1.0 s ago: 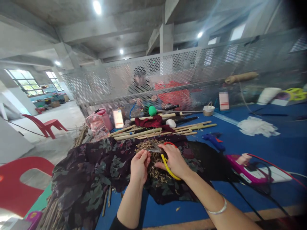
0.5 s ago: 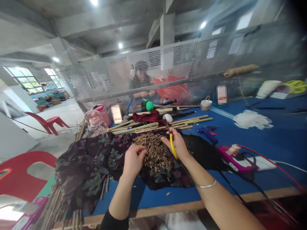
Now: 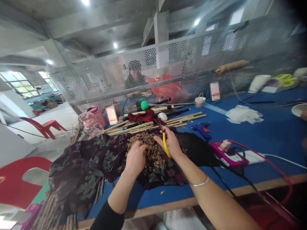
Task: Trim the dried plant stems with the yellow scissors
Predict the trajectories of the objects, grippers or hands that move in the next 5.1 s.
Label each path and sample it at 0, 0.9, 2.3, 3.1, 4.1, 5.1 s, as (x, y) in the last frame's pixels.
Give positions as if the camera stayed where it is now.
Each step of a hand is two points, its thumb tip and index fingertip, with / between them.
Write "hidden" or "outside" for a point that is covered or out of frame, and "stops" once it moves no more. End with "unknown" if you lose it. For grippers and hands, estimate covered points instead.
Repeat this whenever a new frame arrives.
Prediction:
scissors with yellow and red handles: (164, 136) (161, 136) (148, 149) (148, 151) (149, 152) (156, 141)
bunch of dried plant stems: (149, 151) (143, 148) (141, 149) stops
left hand: (144, 151)/(149, 148) (154, 162)/(156, 166) (140, 145)/(135, 144) (136, 145)/(129, 150) (136, 145)/(131, 149) (156, 160)/(159, 163)
right hand: (156, 137)/(160, 128) (153, 140)/(157, 131) (142, 159)/(144, 141) (142, 155)/(144, 145) (145, 155)/(145, 147) (151, 142)/(153, 136)

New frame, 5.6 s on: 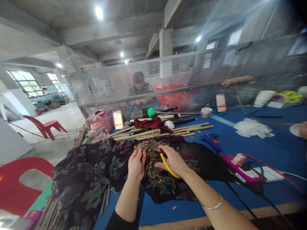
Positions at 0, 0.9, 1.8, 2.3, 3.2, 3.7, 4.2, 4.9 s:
scissors with yellow and red handles: (162, 155) (159, 160) stops
left hand: (142, 149)/(141, 149) (147, 151)/(144, 152) (148, 152)/(145, 153) (145, 151)/(142, 151) (147, 152)/(144, 151) stops
right hand: (156, 163)/(158, 148) (153, 166)/(153, 154) (153, 165)/(154, 154) (153, 165)/(154, 151) (152, 166)/(154, 152) (153, 165)/(154, 155) (153, 165)/(155, 156) (154, 164)/(155, 160)

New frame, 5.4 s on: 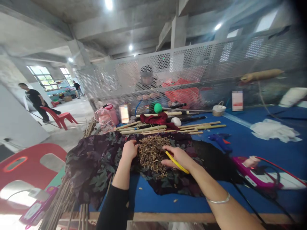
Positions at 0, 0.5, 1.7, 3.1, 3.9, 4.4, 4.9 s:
scissors with yellow and red handles: (169, 155) (172, 149) (165, 152) (163, 154) stops
left hand: (139, 145)/(138, 142) (150, 151)/(148, 151) (148, 144)/(147, 142) (153, 147)/(146, 145) (151, 149)/(145, 146) (151, 147)/(141, 140) (146, 146)/(138, 140)
right hand: (163, 160)/(162, 149) (164, 153)/(165, 146) (160, 154)/(161, 148) (157, 160)/(159, 148) (156, 162)/(159, 148) (159, 157)/(160, 149) (163, 157)/(159, 150)

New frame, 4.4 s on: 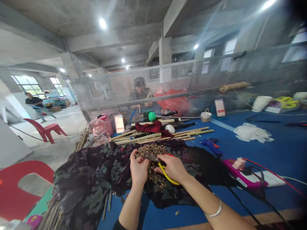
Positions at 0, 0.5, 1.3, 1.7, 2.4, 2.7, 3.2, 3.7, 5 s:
scissors with yellow and red handles: (160, 164) (161, 165) (166, 157) (165, 157) (164, 158) (163, 159) (161, 160) (161, 161) (161, 164)
left hand: (148, 157)/(138, 151) (143, 157)/(134, 150) (162, 185)/(165, 186) (160, 184)/(164, 190) (149, 151)/(149, 151) (151, 153)/(150, 151) (147, 154)/(146, 153) (150, 156)/(144, 153) (148, 157)/(142, 160)
right hand: (156, 167)/(157, 158) (160, 166)/(156, 160) (162, 158)/(163, 151) (162, 159)/(162, 152) (161, 159)/(161, 153) (160, 161)/(159, 153) (157, 165)/(157, 154) (155, 170)/(156, 155) (162, 166)/(156, 159)

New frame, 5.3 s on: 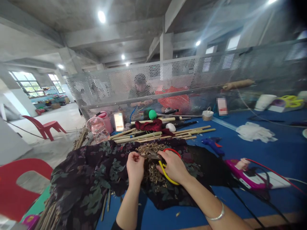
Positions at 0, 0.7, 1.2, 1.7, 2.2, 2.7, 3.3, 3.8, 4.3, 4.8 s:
scissors with yellow and red handles: (161, 160) (166, 156) (165, 157) (165, 157) (164, 157) (161, 159) stops
left hand: (143, 155)/(138, 156) (135, 152)/(138, 147) (140, 160)/(140, 157) (148, 172)/(151, 171) (150, 152)/(152, 154) (152, 153)/(153, 157) (152, 156)/(154, 157) (150, 157)/(153, 158) stops
right hand: (160, 165)/(158, 155) (162, 158)/(163, 149) (161, 158)/(162, 150) (160, 158)/(161, 150) (160, 159)/(160, 151) (160, 164)/(158, 153) (161, 166)/(157, 154) (163, 165)/(157, 155) (167, 164)/(157, 155) (167, 166)/(157, 155)

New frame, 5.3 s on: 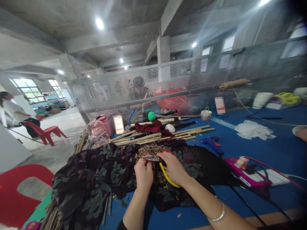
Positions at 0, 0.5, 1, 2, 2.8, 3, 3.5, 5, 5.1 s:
scissors with yellow and red handles: (161, 162) (161, 164) (163, 163) (167, 158) (163, 162) (163, 162) (162, 164) (168, 147) (167, 146)
left hand: (150, 159)/(152, 158) (150, 159)/(153, 162) (144, 157)/(143, 159) (148, 156)/(145, 149) (146, 151)/(143, 149) (150, 153)/(145, 153) (151, 154)/(149, 157) (142, 143)/(139, 140) (147, 146)/(139, 137)
right hand: (167, 168)/(156, 157) (166, 167)/(156, 158) (166, 166)/(155, 157) (170, 163)/(161, 152) (157, 172)/(158, 155) (156, 174)/(158, 156) (155, 172)/(156, 157) (172, 146)/(164, 142) (170, 145)/(164, 141)

